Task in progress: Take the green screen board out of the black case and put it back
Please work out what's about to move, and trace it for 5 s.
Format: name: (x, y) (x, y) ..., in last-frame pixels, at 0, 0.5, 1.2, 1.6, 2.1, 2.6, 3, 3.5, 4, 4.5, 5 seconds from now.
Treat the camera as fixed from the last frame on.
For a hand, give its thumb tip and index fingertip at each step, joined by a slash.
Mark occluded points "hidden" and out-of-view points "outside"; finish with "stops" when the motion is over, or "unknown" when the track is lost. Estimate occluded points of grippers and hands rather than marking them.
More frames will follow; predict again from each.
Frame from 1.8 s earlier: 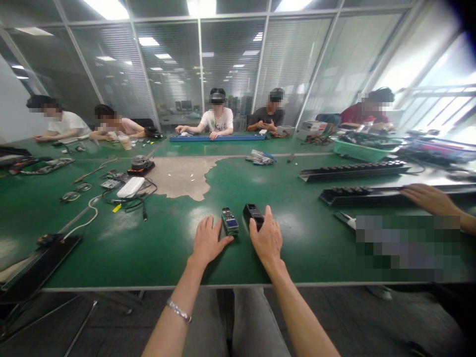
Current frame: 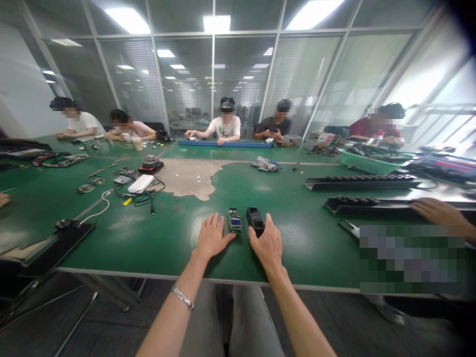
black plastic case: (256, 220) (255, 217) (233, 215) (233, 219) (233, 219) (241, 205) (257, 217) (254, 219) (254, 219) (249, 212) (235, 213)
right hand: (254, 227)/(269, 215) (255, 223)/(270, 210) (231, 220)/(245, 203) (230, 229)/(248, 213) (228, 224)/(247, 207) (240, 211)/(256, 197) (257, 223)/(271, 211) (252, 227)/(267, 213) (252, 226)/(271, 215) (249, 219)/(266, 207) (235, 218)/(250, 204)

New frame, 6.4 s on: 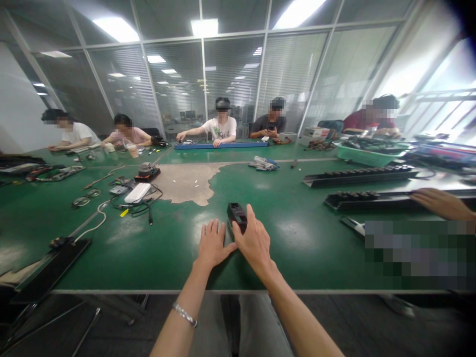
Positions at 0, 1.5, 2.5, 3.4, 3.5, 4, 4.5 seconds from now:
black plastic case: (237, 216) (257, 224) (233, 220) (235, 224) (235, 224) (238, 215) (257, 222)
right hand: (238, 222)/(250, 205) (255, 234)/(271, 218) (233, 225)/(246, 208) (232, 235)/(250, 216) (232, 233)/(249, 214) (237, 220)/(254, 204) (256, 228)/(272, 214)

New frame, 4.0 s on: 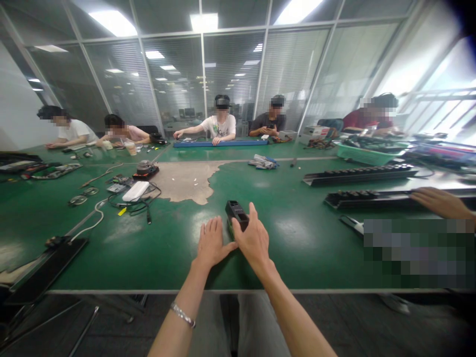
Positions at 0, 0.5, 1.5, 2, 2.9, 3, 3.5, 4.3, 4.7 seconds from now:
black plastic case: (237, 214) (256, 221) (256, 224) (245, 216) (234, 224) (234, 224) (234, 224) (254, 222) (254, 224)
right hand: (237, 220)/(253, 203) (256, 227)/(272, 213) (255, 233)/(271, 218) (245, 222)/(261, 207) (234, 235)/(247, 216) (234, 236)/(248, 218) (233, 230)/(246, 213) (254, 228)/(269, 214) (252, 231)/(269, 216)

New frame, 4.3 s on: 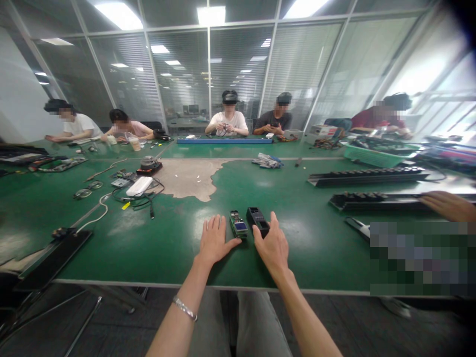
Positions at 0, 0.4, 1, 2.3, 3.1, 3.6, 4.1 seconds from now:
black plastic case: (258, 220) (258, 222) (257, 222) (236, 220) (236, 222) (237, 217) (256, 220)
right hand: (258, 227)/(274, 213) (256, 229)/(273, 215) (257, 230)/(271, 216) (235, 228)/(249, 211) (231, 231)/(251, 215) (235, 224)/(251, 208) (254, 227)/(272, 214)

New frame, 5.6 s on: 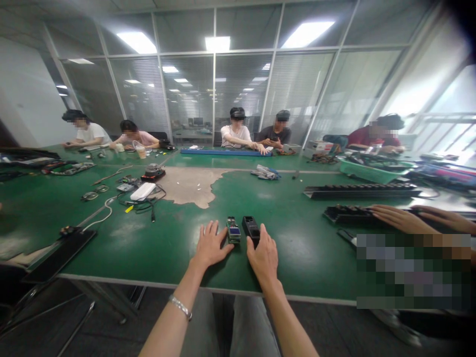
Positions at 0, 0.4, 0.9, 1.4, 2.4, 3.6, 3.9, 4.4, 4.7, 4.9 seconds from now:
black plastic case: (251, 229) (248, 221) (233, 222) (232, 227) (254, 228) stops
left hand: (233, 246)/(228, 228) (233, 246)/(224, 228) (233, 249)/(221, 223) (230, 248)/(220, 222) (227, 244)/(223, 227) (234, 243)/(225, 226) unknown
right hand: (252, 237)/(263, 225) (248, 227)/(265, 216) (231, 225)/(247, 211) (228, 232)/(244, 216) (226, 233)/(246, 218) (250, 233)/(270, 221) stops

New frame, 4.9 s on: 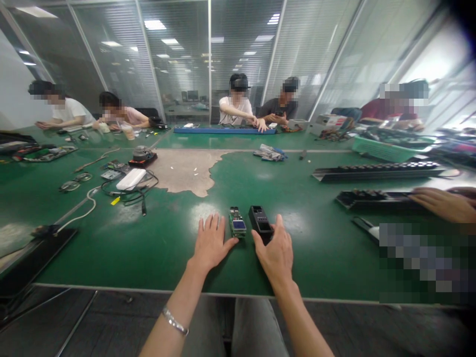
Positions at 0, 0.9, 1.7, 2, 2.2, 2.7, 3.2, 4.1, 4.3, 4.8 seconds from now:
black plastic case: (260, 221) (241, 215) (233, 221) (233, 223) (233, 223) (233, 223) (233, 222) (256, 222) stops
right hand: (257, 231)/(280, 216) (242, 221)/(265, 206) (232, 228)/(251, 211) (232, 232)/(251, 213) (231, 232)/(252, 215) (230, 231)/(250, 211) (231, 228)/(253, 211) (254, 230)/(277, 214) stops

